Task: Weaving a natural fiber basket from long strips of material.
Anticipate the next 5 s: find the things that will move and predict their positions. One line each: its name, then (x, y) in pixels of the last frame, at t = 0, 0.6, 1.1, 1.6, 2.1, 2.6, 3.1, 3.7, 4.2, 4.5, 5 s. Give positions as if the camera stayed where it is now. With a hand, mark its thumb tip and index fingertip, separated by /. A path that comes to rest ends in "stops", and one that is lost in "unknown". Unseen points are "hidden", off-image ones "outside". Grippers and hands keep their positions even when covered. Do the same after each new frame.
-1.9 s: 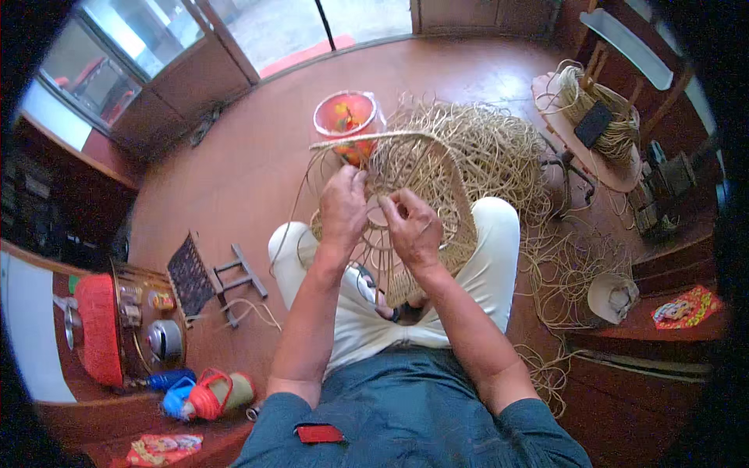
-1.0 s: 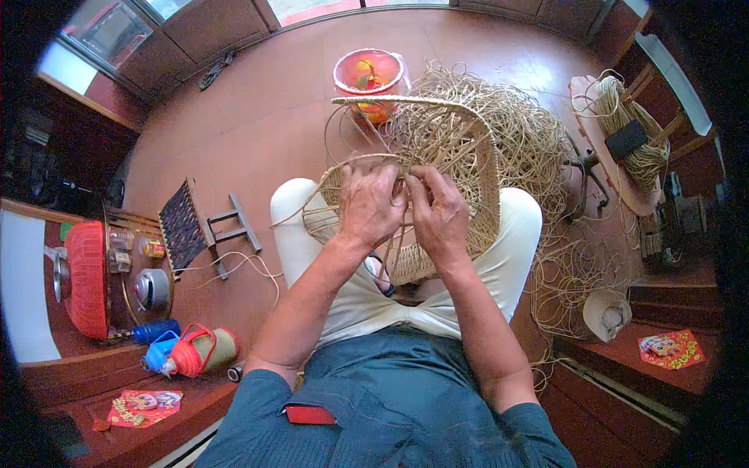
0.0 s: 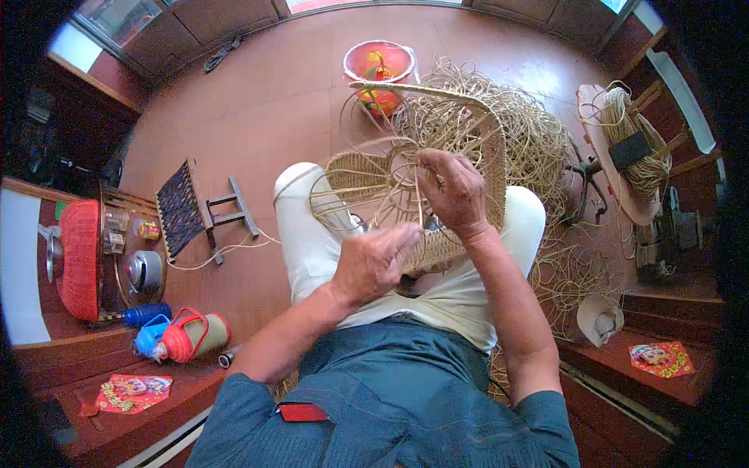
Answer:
long fiber weaving strand: (351, 193) (294, 236) (303, 250) (348, 212) (214, 177) (286, 196) (287, 198) (305, 177) (388, 210) (252, 210) (246, 250)
left hand: (411, 243)/(414, 231) (215, 313)/(212, 313) (217, 296)/(210, 277) (305, 254)/(304, 246) (104, 216)/(99, 212) (398, 183)/(405, 147) (402, 171)/(398, 169) (407, 179)/(403, 174) (393, 245)/(383, 252) (97, 239)/(105, 232) (109, 249)/(109, 250)
right hand: (419, 172)/(424, 159) (420, 160)/(424, 156) (419, 152)/(428, 145) (418, 152)/(424, 146) (412, 155)/(415, 150) (421, 164)/(417, 156) (424, 174)/(417, 161) (427, 163)/(419, 144) (419, 169)/(418, 153) (412, 164)/(417, 158) (415, 157)/(421, 154)

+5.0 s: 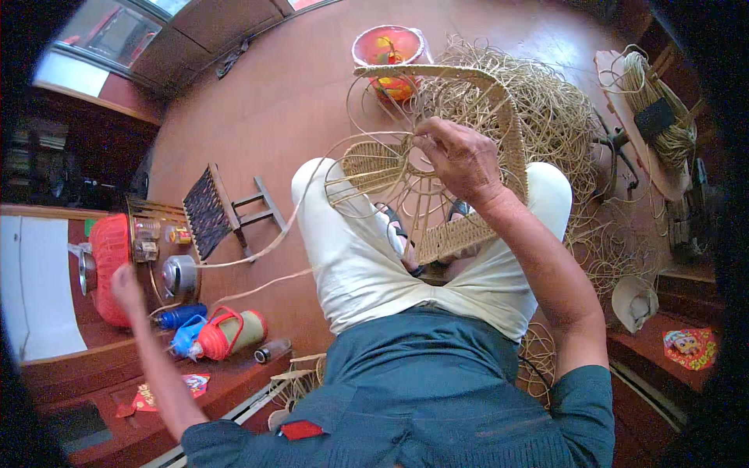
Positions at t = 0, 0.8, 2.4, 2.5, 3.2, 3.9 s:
long fiber weaving strand: (263, 252) (242, 257) (308, 206) (307, 207) (314, 204) (409, 184)
left hand: (127, 267)/(128, 269) (149, 270)/(152, 277) (437, 182)/(403, 135) (437, 181)/(404, 135) (418, 166)/(406, 139) (400, 227)/(400, 192)
right hand: (418, 141)/(425, 137) (414, 145)/(417, 141) (434, 151)/(419, 141) (434, 151)/(420, 141) (433, 150)/(420, 140) (429, 153)/(435, 138)

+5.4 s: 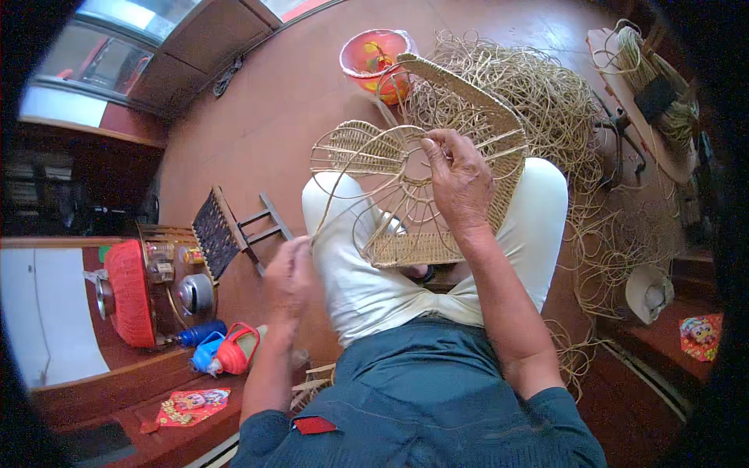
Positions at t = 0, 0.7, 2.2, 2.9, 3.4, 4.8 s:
long fiber weaving strand: (328, 205) (331, 202) (348, 219) (304, 201) (361, 244) (258, 302)
left hand: (301, 249)/(302, 239) (292, 236)/(290, 220) (298, 279)/(282, 248) (211, 280)/(224, 268) (317, 302)/(316, 285) (187, 302)/(172, 283)

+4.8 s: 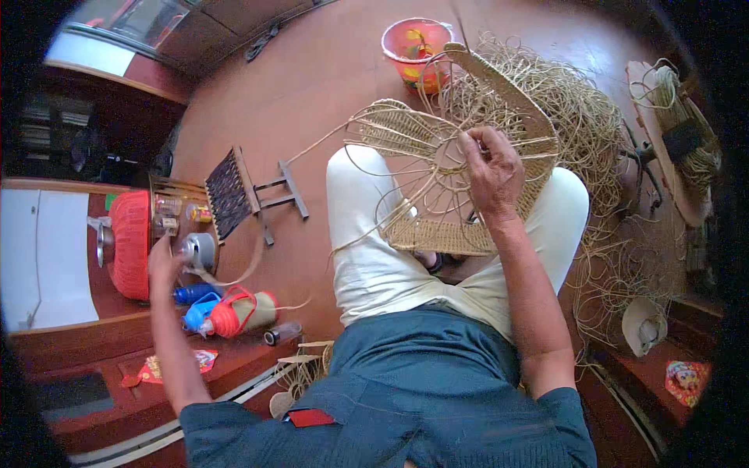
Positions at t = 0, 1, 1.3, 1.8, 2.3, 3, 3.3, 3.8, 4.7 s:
partly woven wire-frame basket: (456, 154) (456, 163) (452, 146) (464, 178) (464, 151) (448, 160) (436, 151) (449, 165) (465, 166)
long fiber weaving strand: (246, 271) (308, 214) (281, 201) (246, 225) hidden hidden hidden hidden hidden
left hand: (172, 264)/(159, 243) (247, 150)/(253, 124) (434, 152)/(444, 136) (471, 173)/(472, 167) (445, 112)/(446, 104) (404, 34)/(408, 23) (383, 34)/(385, 26) (437, 46)/(438, 37) (439, 61)/(444, 48)
right hand: (457, 134)/(462, 136) (459, 166)/(465, 164) (456, 154)/(460, 153) (463, 185)/(465, 178) (462, 163)/(467, 157) (507, 174)/(513, 157) (581, 308)/(582, 304) (443, 375)/(444, 366) (496, 205)/(492, 210)

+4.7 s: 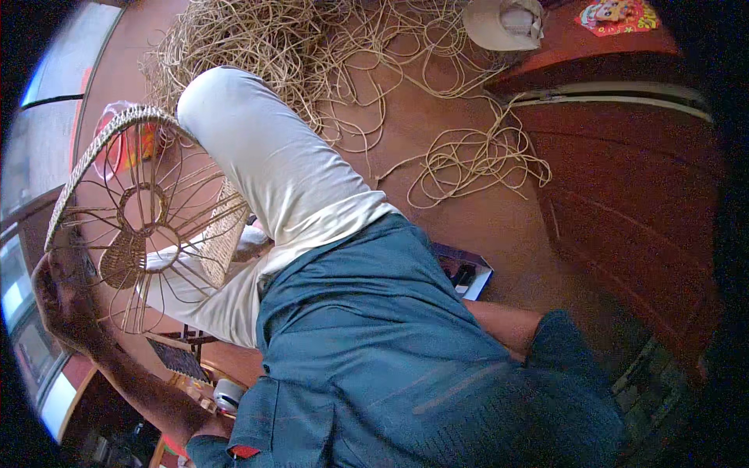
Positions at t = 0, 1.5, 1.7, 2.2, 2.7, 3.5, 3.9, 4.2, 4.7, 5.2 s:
partly woven wire-frame basket: (150, 213) (120, 256) (125, 264) (111, 282) (109, 289) (112, 298) (112, 298) (118, 284) (121, 269) (119, 269)
left hand: (62, 255)/(56, 246) (52, 316)/(46, 311) (54, 304)/(50, 302) (59, 302)/(57, 309) (60, 287)/(58, 295) (62, 270)/(62, 285) (62, 279)/(63, 283) (64, 258)/(69, 250) (76, 242)/(82, 221) (74, 249)/(79, 230)
right hand: (259, 124)/(267, 127) (434, 241)/(437, 231) (444, 220)/(446, 208) (404, 155)/(401, 147) (380, 112)/(376, 107) (71, 252)/(60, 242) (66, 253)/(59, 246) (62, 253)/(58, 244) (58, 245)/(55, 238) (87, 202)/(80, 200)

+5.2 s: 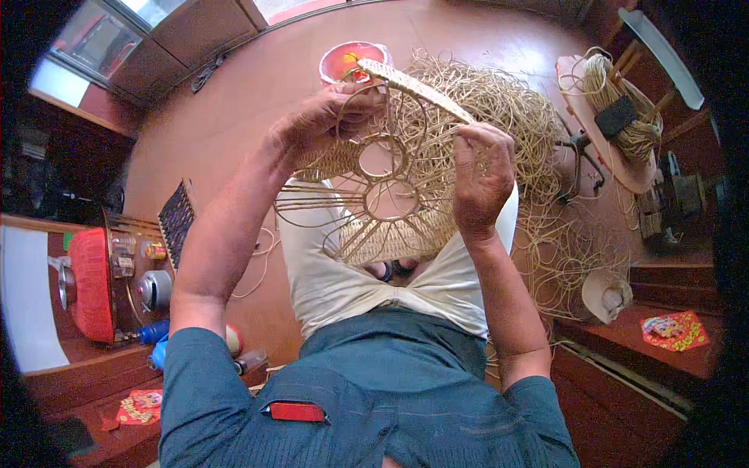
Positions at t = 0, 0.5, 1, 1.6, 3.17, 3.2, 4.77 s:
partly woven wire-frame basket: (380, 170) (390, 171) (388, 168) (390, 168) (390, 165) (391, 165) (394, 159)
long fiber weaving strand: (263, 255) (263, 255) (263, 255) (263, 255) (263, 255) (263, 255) (386, 137)
left hand: (379, 101)/(386, 100) (377, 87)/(389, 90) (376, 87)/(385, 87) (379, 85)/(387, 86) (354, 170)/(348, 174) (341, 151)/(335, 152) (355, 95)/(369, 116)
right hand: (459, 137)/(464, 130) (393, 97)/(406, 80) (393, 89)/(407, 82) (400, 89)/(413, 81) (394, 204)/(386, 205) (397, 208)/(389, 210) (389, 146)/(393, 135)

